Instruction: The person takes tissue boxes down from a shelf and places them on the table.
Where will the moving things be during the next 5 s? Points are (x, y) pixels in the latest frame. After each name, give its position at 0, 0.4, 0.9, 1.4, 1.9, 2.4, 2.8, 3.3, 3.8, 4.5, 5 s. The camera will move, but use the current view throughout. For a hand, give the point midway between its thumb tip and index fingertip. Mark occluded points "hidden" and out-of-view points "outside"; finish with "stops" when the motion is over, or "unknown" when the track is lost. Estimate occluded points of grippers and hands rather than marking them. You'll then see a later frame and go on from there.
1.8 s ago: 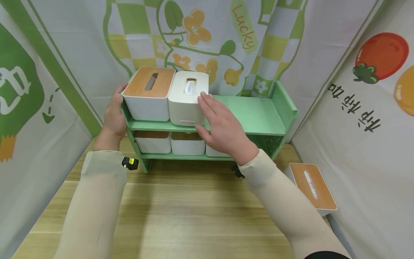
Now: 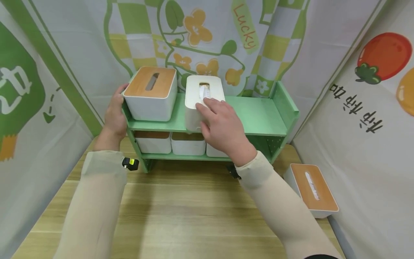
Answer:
cream white tissue box: (204, 101) (210, 102) (215, 104) (219, 105) (222, 108) (224, 110) (225, 111) (226, 112) (227, 113) (230, 118) (230, 122)
right hand: (195, 114) (198, 114) (204, 115) (207, 115) (209, 117) unknown

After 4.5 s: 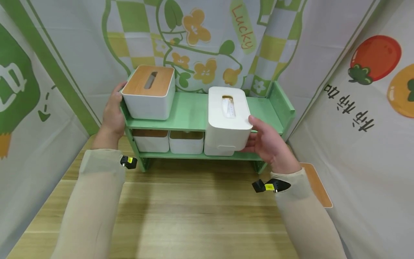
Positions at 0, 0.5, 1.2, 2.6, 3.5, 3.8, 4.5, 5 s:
cream white tissue box: (228, 117) (229, 121) (228, 122) (230, 139) (233, 157) (234, 162) (234, 167) (232, 174)
right hand: (239, 118) (237, 122) (235, 126) (239, 146) (242, 162) (242, 165) (242, 169) (238, 175)

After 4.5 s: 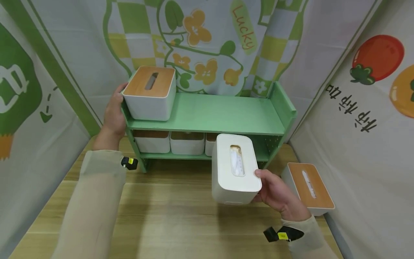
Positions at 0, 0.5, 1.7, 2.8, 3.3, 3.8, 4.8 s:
cream white tissue box: (235, 168) (233, 175) (230, 189) (234, 192) (234, 191) (246, 192) (267, 192)
right hand: (243, 170) (239, 176) (234, 190) (242, 188) (216, 194) (228, 198) (250, 196)

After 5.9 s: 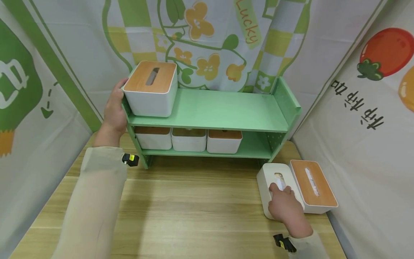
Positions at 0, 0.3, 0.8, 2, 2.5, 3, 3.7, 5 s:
white tissue box with wooden lid: (151, 89) (151, 89) (151, 89) (151, 89) (151, 89) (151, 89) (152, 89) (170, 94)
right hand: (264, 194) (264, 194) (264, 194) (225, 147) (193, 125) (171, 111) (154, 101) (158, 104)

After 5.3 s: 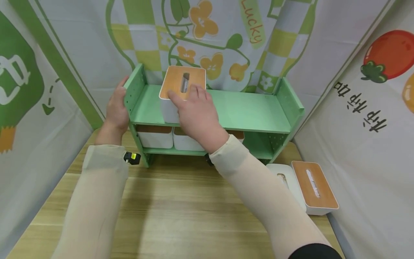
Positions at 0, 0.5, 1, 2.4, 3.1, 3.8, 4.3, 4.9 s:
white tissue box with wooden lid: (183, 94) (199, 96) (209, 98) (217, 107) (217, 108) (219, 113) (219, 114) (225, 115)
right hand: (172, 102) (180, 101) (189, 105) (237, 108) (229, 119) (230, 118) (228, 118) (234, 120)

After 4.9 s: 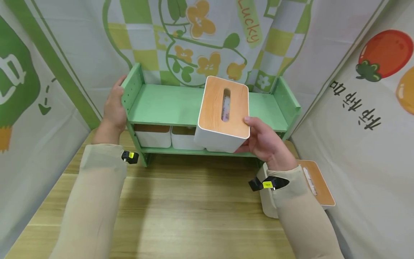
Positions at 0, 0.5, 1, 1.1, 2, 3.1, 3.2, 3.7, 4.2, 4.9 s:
white tissue box with wooden lid: (223, 114) (225, 130) (225, 150) (226, 151) (228, 170) (223, 190) (221, 190) (213, 190) stops
right hand: (231, 119) (234, 138) (234, 158) (234, 157) (235, 170) (229, 194) (227, 194) (219, 195) (222, 190) (198, 190)

